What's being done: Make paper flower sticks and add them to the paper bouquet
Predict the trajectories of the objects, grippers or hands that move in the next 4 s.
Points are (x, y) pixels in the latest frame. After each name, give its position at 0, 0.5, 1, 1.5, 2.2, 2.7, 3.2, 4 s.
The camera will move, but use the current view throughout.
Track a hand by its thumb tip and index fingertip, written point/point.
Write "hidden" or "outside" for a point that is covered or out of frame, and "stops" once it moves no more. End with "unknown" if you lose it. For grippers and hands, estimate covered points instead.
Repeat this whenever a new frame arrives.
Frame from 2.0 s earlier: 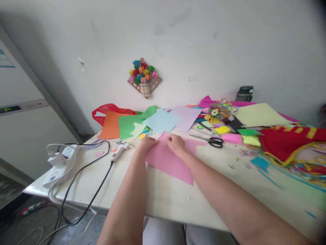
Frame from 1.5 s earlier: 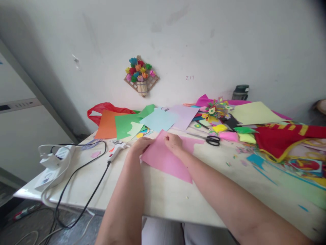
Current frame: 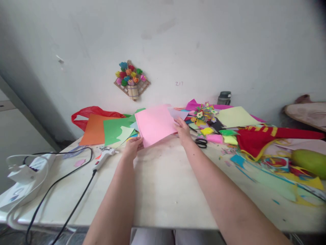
pink paper sheet: (155, 125) (156, 133) (160, 131) (153, 125) (153, 128) stops
black-handled scissors: (199, 142) (199, 142) (193, 139) (191, 137) (165, 146) (159, 149) stops
right hand: (175, 123)/(176, 117) (182, 130)/(184, 133) (195, 141)/(194, 138) (196, 138)/(193, 136) (159, 143)/(163, 150) (155, 145)/(158, 152) (154, 143)/(156, 151) (156, 146)/(157, 153)

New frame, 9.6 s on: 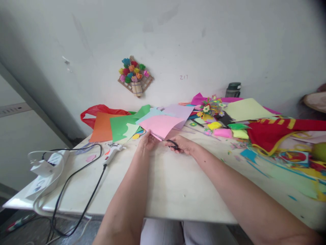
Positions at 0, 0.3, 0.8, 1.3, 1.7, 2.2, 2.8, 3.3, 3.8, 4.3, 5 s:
right hand: (164, 142)/(166, 147) (164, 143)/(166, 147) (166, 142)/(167, 146) (166, 142)/(167, 146) (165, 143)/(167, 146) (167, 141)/(168, 146) (166, 141)/(168, 146) (167, 142)/(168, 146) (166, 143)/(167, 146) (162, 147)/(167, 138) (164, 143)/(168, 148)

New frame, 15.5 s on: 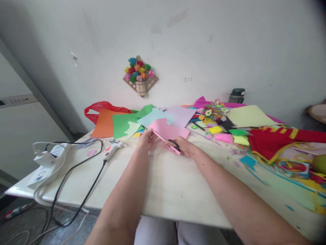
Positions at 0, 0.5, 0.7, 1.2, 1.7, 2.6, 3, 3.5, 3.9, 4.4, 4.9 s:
left hand: (153, 130)/(152, 130) (154, 130)/(154, 130) (154, 130)/(153, 130) (153, 130)/(152, 129) (154, 130)/(154, 130) (154, 130)/(154, 129) (153, 130)/(152, 130) (156, 130)/(155, 131) (159, 132)/(157, 133) (159, 134)/(160, 134) (160, 134)/(159, 134)

